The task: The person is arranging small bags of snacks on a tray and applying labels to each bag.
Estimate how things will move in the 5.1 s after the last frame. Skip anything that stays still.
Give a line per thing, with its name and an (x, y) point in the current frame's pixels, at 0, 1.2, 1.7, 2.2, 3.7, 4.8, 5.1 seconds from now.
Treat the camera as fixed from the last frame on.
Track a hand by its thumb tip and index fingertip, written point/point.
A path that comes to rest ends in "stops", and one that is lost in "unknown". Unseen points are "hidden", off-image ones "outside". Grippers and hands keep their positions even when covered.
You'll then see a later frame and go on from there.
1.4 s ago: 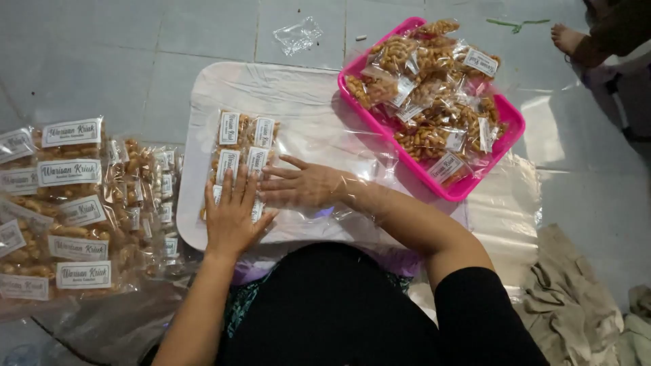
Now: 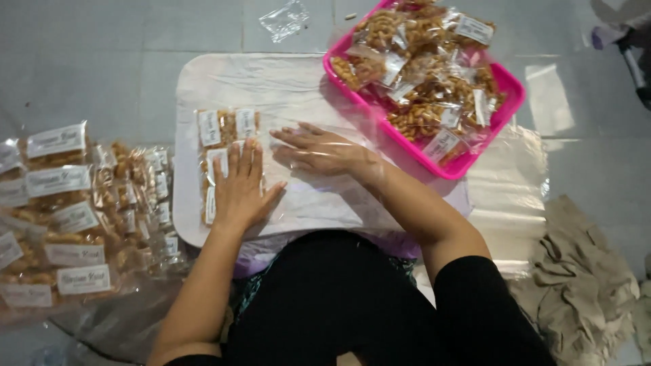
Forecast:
small labeled clear snack bag: (446, 147) (446, 147) (451, 141) (394, 171) (284, 89) (308, 75) (300, 102)
left hand: (285, 185)/(259, 148) (281, 180)/(250, 146) (279, 180)/(249, 145) (371, 220)/(353, 164) (287, 112)/(291, 96) (309, 103)/(320, 75) (300, 125)/(311, 101)
right hand: (293, 167)/(278, 150) (475, 157)/(476, 123) (476, 134)/(477, 128) (437, 151)/(472, 115) (499, 184)/(502, 176) (483, 182)/(492, 175) (485, 176)/(490, 171)

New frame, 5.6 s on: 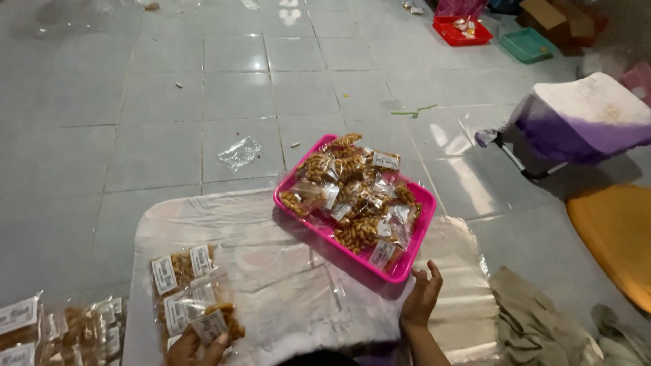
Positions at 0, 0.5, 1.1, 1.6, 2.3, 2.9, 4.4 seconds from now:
small labeled clear snack bag: (217, 324) (198, 361) outside outside outside stops
left hand: (221, 345)/(218, 317) outside/(199, 359) outside outside outside outside outside

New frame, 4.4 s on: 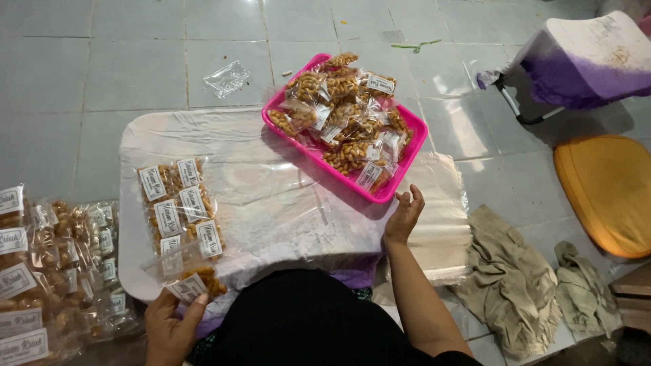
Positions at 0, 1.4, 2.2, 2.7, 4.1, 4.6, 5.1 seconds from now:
small labeled clear snack bag: (194, 285) (282, 238) (283, 245) (283, 248) (282, 248) (284, 248) (286, 253)
left hand: (201, 301)/(197, 287) (288, 255)/(284, 234) (289, 260)/(285, 243) (294, 264)/(289, 243) (295, 267)/(286, 242) (293, 265)/(289, 241) (295, 268)/(294, 250)
right hand: (408, 195)/(411, 186) (298, 249)/(293, 218) (290, 263)/(286, 225) (292, 267)/(287, 232) (291, 267)/(287, 237) (295, 265)/(288, 238) (297, 252)/(293, 240)

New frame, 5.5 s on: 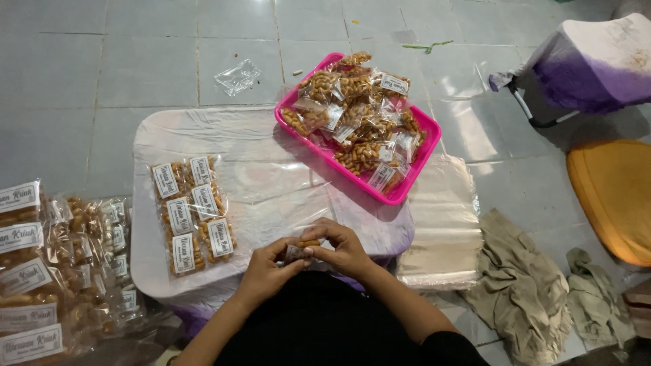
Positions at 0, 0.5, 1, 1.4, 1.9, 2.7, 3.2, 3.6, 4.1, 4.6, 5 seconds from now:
small labeled clear snack bag: (298, 251) (297, 256) (298, 259) (299, 260) (299, 262) (289, 261) (281, 250) (282, 249) (304, 187) (325, 180) (316, 197)
left hand: (306, 266)/(307, 248) (306, 262)/(309, 251) (304, 265)/(306, 258) (305, 265)/(305, 261) (306, 267)/(306, 258) (295, 268)/(297, 257) (283, 255)/(291, 238) (285, 261)/(292, 241) (318, 205)/(304, 170) (327, 174)/(324, 163) (329, 183)/(325, 179)
right hand: (307, 253)/(303, 243) (307, 252)/(304, 239) (307, 251)/(304, 242) (307, 251)/(304, 243) (307, 251)/(305, 243) (379, 184)/(414, 142) (348, 188)/(350, 150) (315, 223)/(297, 192) (318, 190)/(333, 134) (346, 165)/(353, 129) (325, 182)/(327, 171)

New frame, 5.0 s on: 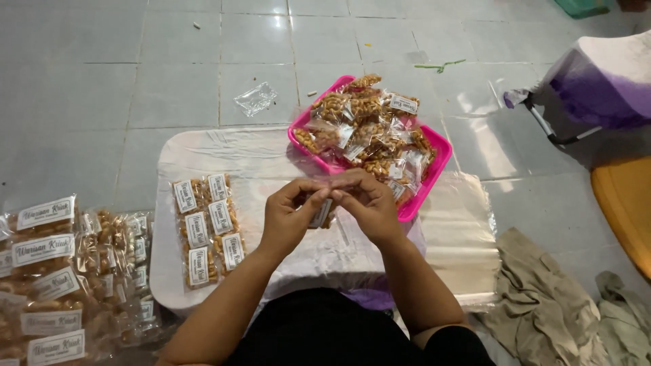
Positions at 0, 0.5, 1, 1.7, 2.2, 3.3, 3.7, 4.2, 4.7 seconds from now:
small labeled clear snack bag: (322, 209) (315, 219) (316, 218) (317, 228) (313, 229) (315, 227) (310, 232) stops
left hand: (334, 195)/(331, 192) (330, 215)/(324, 198) (332, 241)/(326, 222) (332, 257)/(324, 237) (330, 262)/(324, 227) (327, 225)/(320, 217) (324, 231)/(319, 222) (328, 242)/(323, 227) (327, 244)/(323, 230)
right hand: (332, 195)/(333, 183) (327, 199)/(329, 187) (324, 207)/(329, 187) (322, 211)/(327, 192) (316, 218)/(322, 198) (330, 194)/(333, 171) (347, 206)/(331, 210) (325, 240)/(327, 196) (321, 230)/(324, 205)

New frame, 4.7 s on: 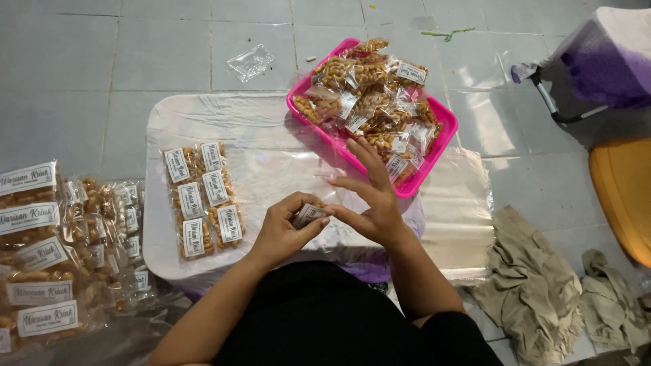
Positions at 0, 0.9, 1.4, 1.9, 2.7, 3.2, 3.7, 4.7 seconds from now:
small labeled clear snack bag: (310, 215) (310, 215) (309, 215) (306, 222) (307, 226) (303, 224) (302, 232) (306, 241)
left hand: (326, 223)/(323, 208) (326, 225)/(323, 209) (324, 225)/(323, 210) (317, 232)/(319, 218) (321, 238)/(322, 221) (317, 234)/(317, 222) (312, 242)/(317, 231) (316, 253)/(322, 245)
right hand: (322, 209)/(327, 182) (326, 207)/(342, 170) (340, 196)/(347, 172) (480, 149)/(549, 96) (333, 215)/(331, 209) (333, 209)/(342, 204) (336, 215)/(332, 210) (345, 234)/(344, 229)

